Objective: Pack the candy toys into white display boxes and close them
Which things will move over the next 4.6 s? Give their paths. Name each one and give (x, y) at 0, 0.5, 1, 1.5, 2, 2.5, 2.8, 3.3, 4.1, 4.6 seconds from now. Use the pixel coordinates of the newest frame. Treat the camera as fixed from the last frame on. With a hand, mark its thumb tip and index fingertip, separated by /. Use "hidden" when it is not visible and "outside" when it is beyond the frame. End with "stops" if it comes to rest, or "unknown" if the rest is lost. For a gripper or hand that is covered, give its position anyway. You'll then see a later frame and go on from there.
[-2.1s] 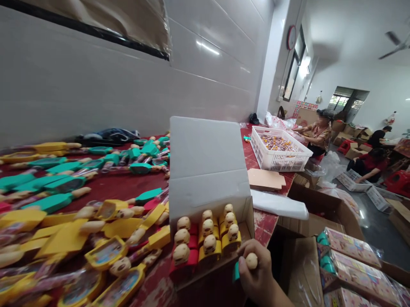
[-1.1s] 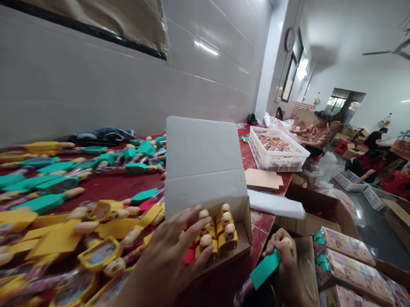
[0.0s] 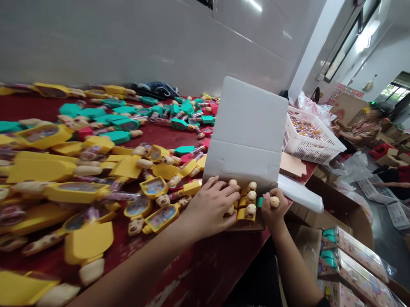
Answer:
green bear-head candy toy: (265, 202) (265, 191) stops
green bear-head candy toy: (185, 150) (185, 150) (185, 150) (185, 150) (185, 150) (185, 150) (183, 149) (178, 127) (296, 215) (268, 214)
left hand: (235, 211)/(238, 200) (235, 210)/(238, 200) (197, 201)/(195, 182) (198, 204)/(204, 190) unknown
right hand: (267, 194)/(268, 202) (266, 186)/(268, 189) (279, 182)/(279, 174) (269, 182)/(277, 173) (278, 205)/(276, 202) (273, 208)/(274, 204) (275, 209)/(275, 205) (277, 208)/(277, 204) (304, 195)/(301, 205) (273, 207)/(272, 215)

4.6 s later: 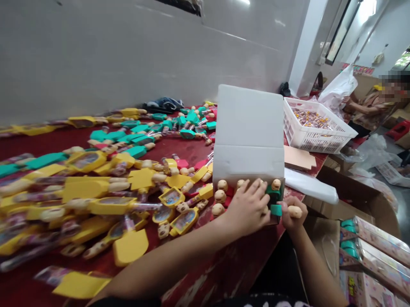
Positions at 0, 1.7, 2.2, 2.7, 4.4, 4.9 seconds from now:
white display box with printed lid: (249, 177) (248, 173) (248, 173) (248, 173) (250, 179) (240, 248)
green bear-head candy toy: (278, 210) hidden (271, 196) (271, 196) (271, 196) hidden
green bear-head candy toy: hidden (196, 130) (217, 157) (286, 246) (273, 209) hidden

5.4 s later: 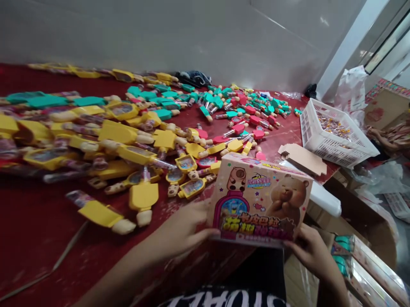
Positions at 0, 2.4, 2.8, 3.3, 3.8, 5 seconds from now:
white display box with printed lid: (259, 203) (269, 166) (265, 164) (264, 168) (267, 166) (260, 166)
left hand: (219, 229)/(219, 230) (267, 162)/(269, 148) (267, 163)/(266, 150) (276, 176)/(265, 153) (273, 176)/(266, 152) (281, 178)/(277, 152)
right hand: (284, 245)/(286, 249) (265, 155)/(275, 152) (263, 154)/(272, 159) (292, 179)/(297, 171) (277, 199)/(275, 201) (298, 187)/(301, 185)

